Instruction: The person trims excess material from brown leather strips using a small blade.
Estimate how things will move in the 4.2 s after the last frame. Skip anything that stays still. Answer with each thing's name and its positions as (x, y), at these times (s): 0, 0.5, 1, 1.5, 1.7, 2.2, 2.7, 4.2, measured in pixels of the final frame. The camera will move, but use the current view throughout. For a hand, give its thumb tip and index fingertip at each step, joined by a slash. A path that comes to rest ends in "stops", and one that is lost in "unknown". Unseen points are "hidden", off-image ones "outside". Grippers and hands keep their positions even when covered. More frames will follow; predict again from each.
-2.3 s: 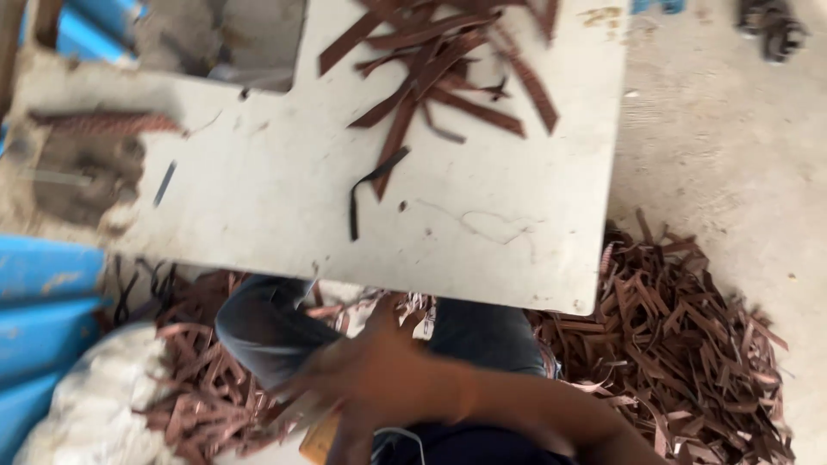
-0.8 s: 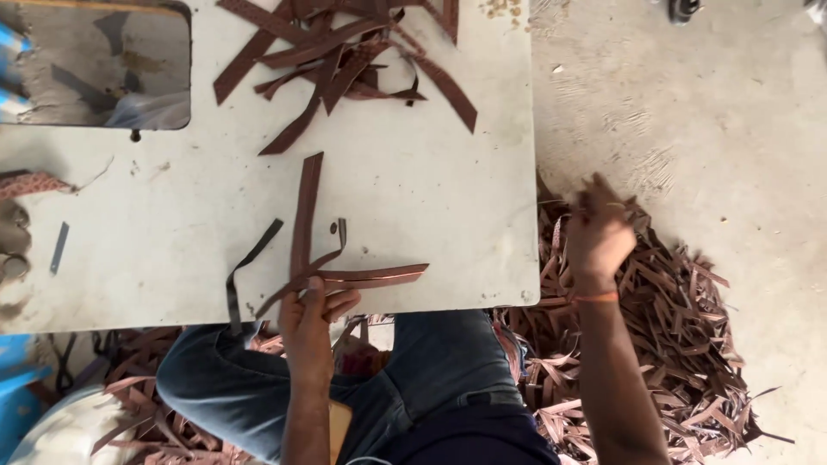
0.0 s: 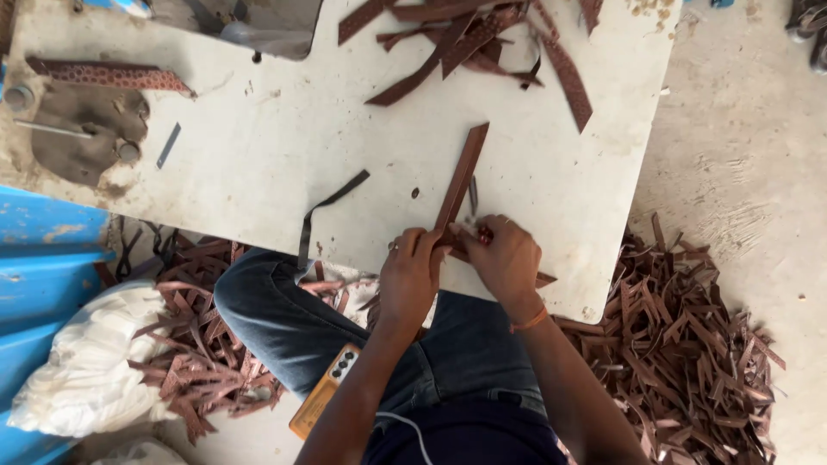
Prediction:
small red-handled snipping blade: (481, 232) (483, 258) (490, 267) (456, 244) (453, 245) (454, 238) (452, 239) (460, 237)
thin leather trimming strip: (473, 200) hidden hidden hidden hidden hidden hidden (391, 243)
right hand: (454, 229)/(482, 236) (454, 257)/(462, 251) (460, 273)/(481, 246) (467, 251)/(466, 238) (464, 250)/(463, 235) (467, 243)/(465, 234) (460, 245)/(461, 235) (455, 257)/(458, 246)

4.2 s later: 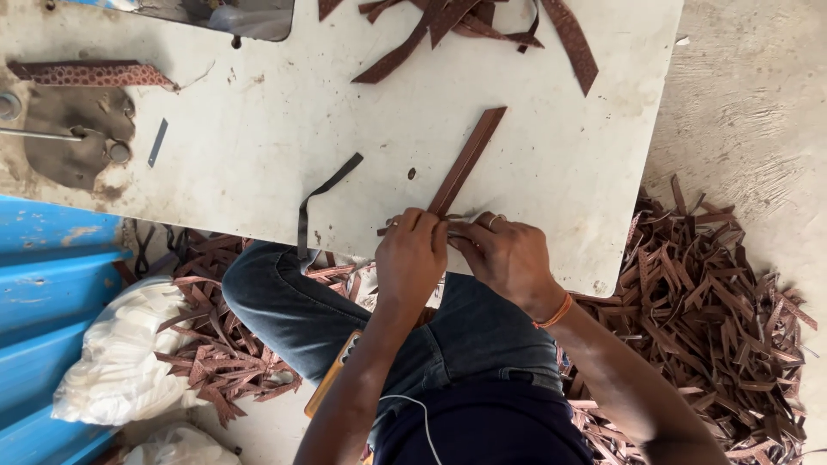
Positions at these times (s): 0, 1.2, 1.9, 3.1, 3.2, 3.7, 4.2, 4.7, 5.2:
brown V-shaped leather strap: (461, 171) (458, 172) (446, 167) (446, 168) (442, 168) (444, 170) (441, 171) (442, 169) (452, 178)
small red-handled snipping blade: (457, 221) (445, 227) (455, 231) (436, 224) (434, 223) (433, 231) (437, 230) (430, 224) (434, 231)
thin leather trimming strip: (385, 231) (407, 208) (379, 236) (379, 243) (376, 219) (380, 220) (369, 219) (375, 234) (362, 215)
left hand: (442, 226)/(435, 226) (428, 223)/(420, 222) (423, 230)/(416, 227) (416, 231)/(407, 227) (403, 224)/(397, 220) (403, 226)/(393, 224) (395, 227)/(388, 224) (410, 231)/(402, 231) (392, 223)/(389, 216)
right hand: (453, 241)/(457, 230) (454, 236)/(452, 221) (453, 236)/(454, 219) (442, 231)/(441, 219) (444, 230)/(443, 218) (437, 235)/(437, 224) (435, 235)/(434, 223) (428, 229)/(445, 225) (428, 237)/(445, 225)

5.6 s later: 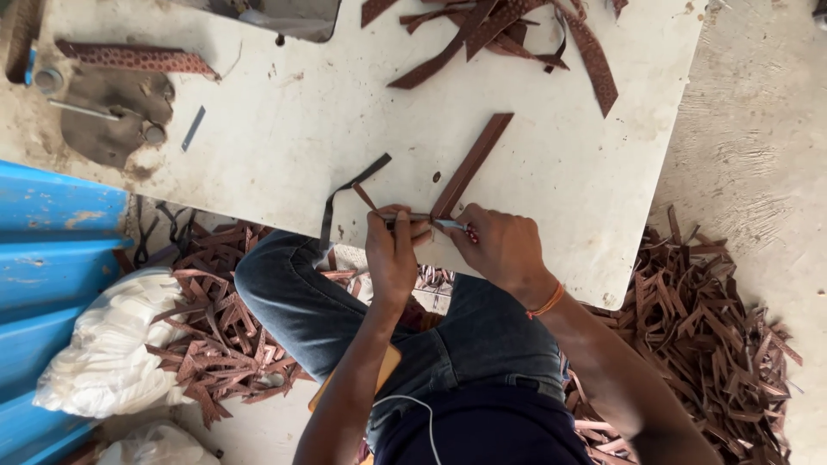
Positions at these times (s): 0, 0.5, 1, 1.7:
small red-handled snipping blade: (456, 226) (450, 220) (475, 236) (466, 256)
thin leather trimming strip: (371, 203) (386, 207) (347, 272) hidden
left hand: (400, 212)/(405, 213) (414, 217)/(413, 213) (381, 237)/(382, 228) (394, 297)/(399, 291)
right hand: (451, 229)/(466, 225) (444, 226)/(467, 221) (464, 252)/(477, 223) (445, 266)/(442, 228)

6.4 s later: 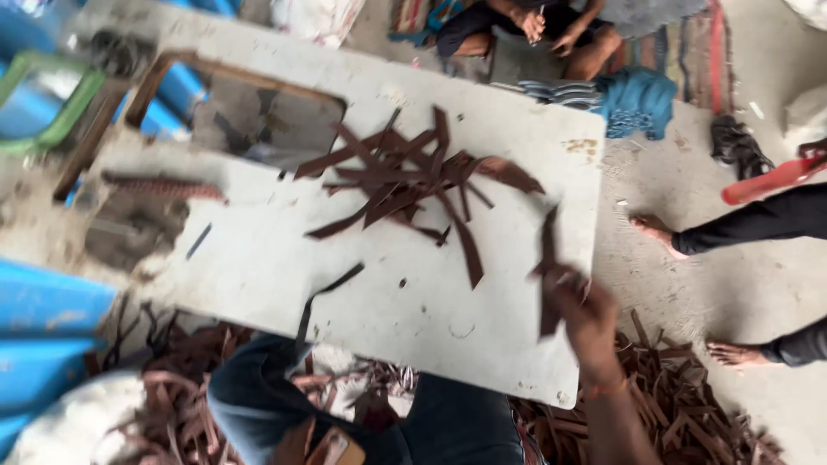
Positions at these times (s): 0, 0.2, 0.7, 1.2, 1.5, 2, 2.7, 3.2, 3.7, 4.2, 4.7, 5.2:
brown V-shaped leather strap: (549, 274) (422, 298) (436, 304) (394, 325) (404, 317) (402, 303) (409, 302) (408, 300) (411, 300) stops
small red-handled snipping blade: hidden (474, 326) (503, 355) (456, 373) (463, 334) (444, 361) (436, 344) (412, 348) stops
left hand: (327, 438)/(313, 413) (350, 402)/(339, 377) (385, 336)/(369, 314) (380, 358)/(373, 343) (400, 361)/(392, 339) (413, 353)/(399, 347) (391, 344)/(394, 342) (393, 340)/(393, 339) (398, 339)/(393, 341) (402, 340)/(395, 342) (395, 340)/(395, 337) (395, 341)/(394, 337)
right hand: (550, 278)/(538, 271) (463, 333)/(456, 325) (489, 353)/(486, 328) (443, 377)/(442, 345) (448, 331)/(457, 308) (413, 365)/(416, 359) (417, 366)/(428, 331) (418, 352)/(416, 339) stops

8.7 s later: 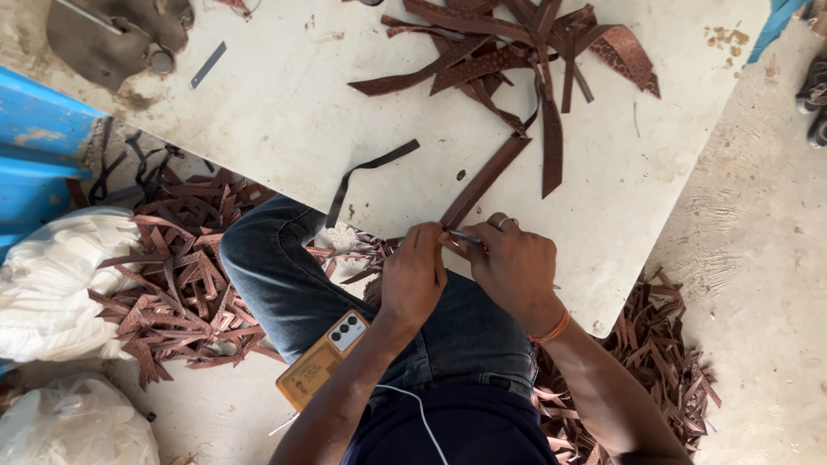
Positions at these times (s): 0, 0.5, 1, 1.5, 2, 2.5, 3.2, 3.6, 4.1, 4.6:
left hand: (441, 238)/(439, 229) (439, 230)/(438, 229) (441, 234)/(440, 231) (445, 238)/(441, 231) (432, 222)/(436, 225) (428, 222)/(431, 221) (427, 221)/(434, 227) (425, 223)/(431, 228) (414, 224)/(414, 220) (412, 221)/(412, 220)
right hand: (469, 242)/(469, 235) (472, 248)/(469, 234) (474, 247)/(470, 235) (473, 247)/(470, 233) (473, 246)/(473, 232) (467, 240)/(466, 233) (457, 249)/(467, 236) (457, 245)/(464, 236) (459, 246)/(465, 230) (448, 243)/(457, 233)

